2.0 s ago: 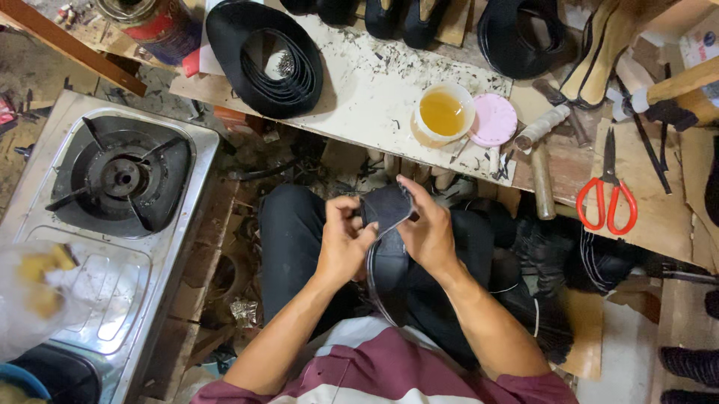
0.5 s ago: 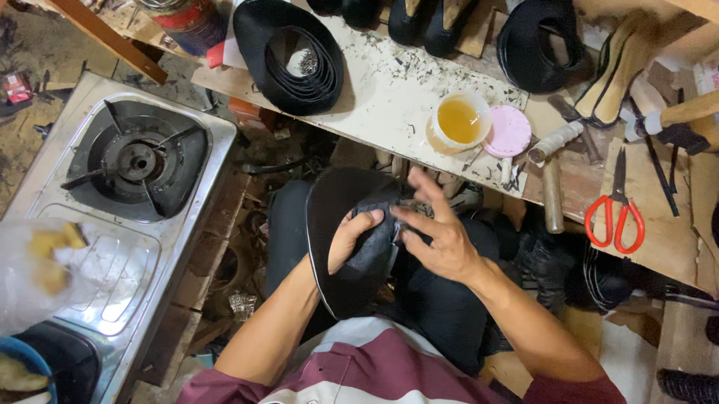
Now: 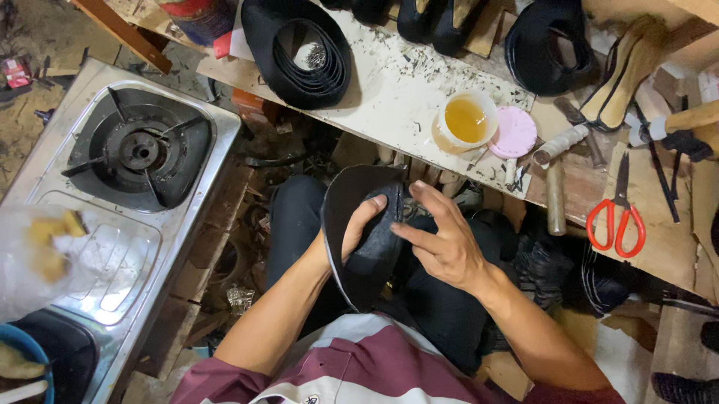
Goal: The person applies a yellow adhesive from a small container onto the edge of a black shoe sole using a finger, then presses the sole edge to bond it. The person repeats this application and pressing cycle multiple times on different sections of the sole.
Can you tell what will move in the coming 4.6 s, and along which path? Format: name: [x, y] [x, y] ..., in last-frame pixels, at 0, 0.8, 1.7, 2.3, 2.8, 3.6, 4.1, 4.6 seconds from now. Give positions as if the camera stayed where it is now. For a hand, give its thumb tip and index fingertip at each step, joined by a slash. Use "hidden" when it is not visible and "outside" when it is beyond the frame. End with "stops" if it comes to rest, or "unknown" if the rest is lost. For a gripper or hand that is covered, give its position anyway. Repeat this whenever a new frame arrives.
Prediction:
black shoe upper with grey lining: [362, 236] [303, 245] [349, 220] [346, 233] [355, 240] [342, 230] [354, 233] [348, 228]
left hand: [379, 201]/[394, 200] [345, 197]/[355, 195] [327, 158]/[338, 158] [357, 169]/[360, 161] [367, 176]/[369, 173] [371, 186]/[362, 199] [373, 198]/[384, 199] [369, 186]/[383, 183]
right hand: [419, 242]/[396, 228] [447, 162]/[456, 155] [444, 166]/[443, 141] [427, 193]/[429, 176] [419, 213]/[395, 197] [450, 158]/[462, 137] [418, 221]/[393, 200] [421, 225]/[399, 213]

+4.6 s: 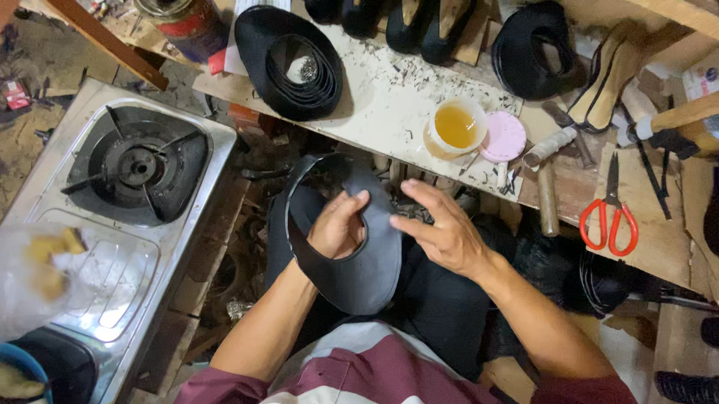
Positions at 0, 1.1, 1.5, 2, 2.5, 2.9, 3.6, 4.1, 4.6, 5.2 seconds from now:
black shoe upper with grey lining: [345, 236] [331, 220] [327, 222] [330, 217] [320, 220] [320, 220] [316, 220] [312, 220] [332, 227] [355, 240]
left hand: [364, 193]/[378, 190] [364, 206]/[347, 228] [363, 207]/[347, 229] [374, 215]/[379, 236] [363, 211]/[372, 228] [365, 211]/[377, 226] [357, 199]/[375, 213] [352, 196]/[372, 205] [334, 192]/[341, 188] [370, 208]/[384, 213]
right hand: [417, 230]/[394, 219] [412, 246]/[401, 223] [421, 239]/[400, 230] [410, 228]/[405, 199] [430, 200]/[427, 182] [422, 234]/[399, 223] [422, 232]/[401, 220] [414, 229]/[399, 218] [446, 161]/[457, 146] [415, 206]/[398, 188]

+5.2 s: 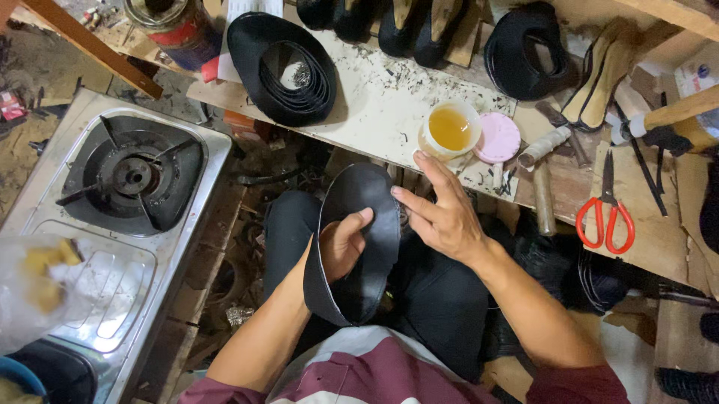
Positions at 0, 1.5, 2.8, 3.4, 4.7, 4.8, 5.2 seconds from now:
black shoe upper with grey lining: [353, 244] [352, 231] [348, 211] [346, 202] [532, 303] [530, 337] [494, 362]
left hand: [368, 212]/[382, 217] [370, 205]/[361, 229] [369, 204]/[364, 219] [376, 201]/[390, 196] [314, 178]/[303, 167] [294, 174]/[282, 162] [305, 178]/[298, 161]
right hand: [412, 209]/[394, 191] [410, 233]/[401, 211] [430, 183]/[437, 168] [407, 248]/[391, 241] [537, 368]/[604, 364] [535, 386]/[597, 390] [503, 369]/outside

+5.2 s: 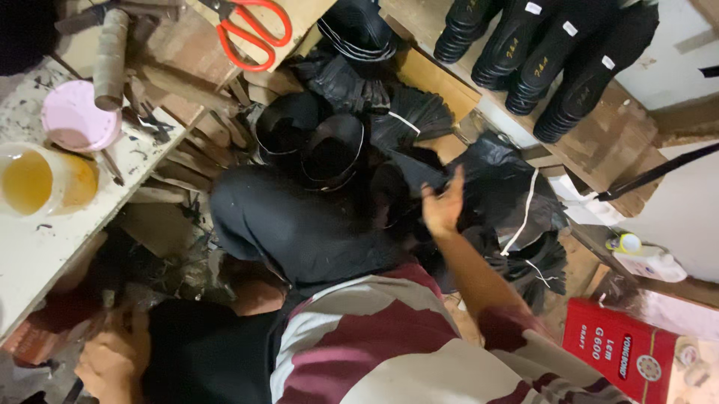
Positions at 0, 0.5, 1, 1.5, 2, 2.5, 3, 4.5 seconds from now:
black shoe upper with grey lining: [411, 180] [379, 185] [388, 181] hidden hidden hidden hidden hidden
black shoe upper with white edge: hidden hidden hidden outside [195, 352] [214, 336] [228, 304] [205, 272]
red-handled scissors: [245, 22] [245, 22] [245, 22] [245, 22] [245, 22] [245, 22] [245, 22] [260, 245]
left hand: [144, 303]/[124, 301] [141, 316]/[121, 315] [93, 315]/[31, 318] [67, 293]/[25, 300] [195, 282]/[187, 278] [229, 266]/[211, 264] [229, 279]/[188, 264] [208, 264]/[157, 245]
right hand: [420, 175]/[464, 149] [379, 209]/[385, 190] [376, 189]/[379, 158] [341, 146]/[334, 117] [257, 225]/[233, 200] [225, 231]/[200, 214] [227, 157]/[206, 135] [303, 257]/[251, 190]

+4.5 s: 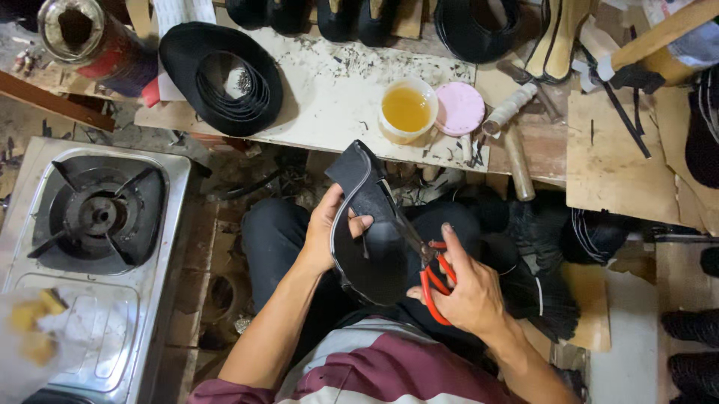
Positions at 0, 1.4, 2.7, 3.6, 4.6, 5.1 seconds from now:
black shoe upper with white edge: [371, 230] [368, 243] [352, 231] [350, 261] [334, 268] [319, 249]
red-handled scissors: [429, 264] [415, 268] [495, 222] [587, 171] stops
left hand: [369, 224]/[360, 179] [368, 234]/[358, 187] [354, 230]/[349, 194] [384, 243]/[380, 218] [377, 245]/[379, 229] [349, 234]/[351, 209]
right hand: [418, 293]/[451, 226] [413, 270]/[426, 219] [484, 223]/[527, 183] [402, 225]/[407, 189] [399, 239]/[399, 207] [394, 146]/[412, 113]

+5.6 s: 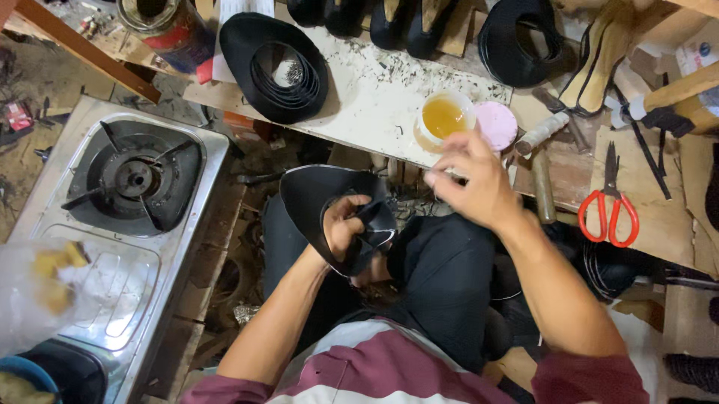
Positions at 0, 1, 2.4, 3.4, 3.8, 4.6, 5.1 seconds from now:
black shoe upper with white edge: [337, 218] [347, 220] [328, 241] [371, 230] [352, 223] [362, 244] [394, 218]
left hand: [363, 225]/[374, 197] [376, 233]/[391, 205] [360, 205]/[369, 182] [359, 215]/[376, 185] [358, 210]/[358, 175] [367, 216]/[362, 200] [377, 215]/[374, 207]
right hand: [432, 179]/[438, 170] [427, 242]/[400, 225] [401, 233]/[387, 210] [407, 248]/[402, 240] [410, 246]/[397, 228] [382, 220]/[390, 187] [393, 223]/[394, 187]

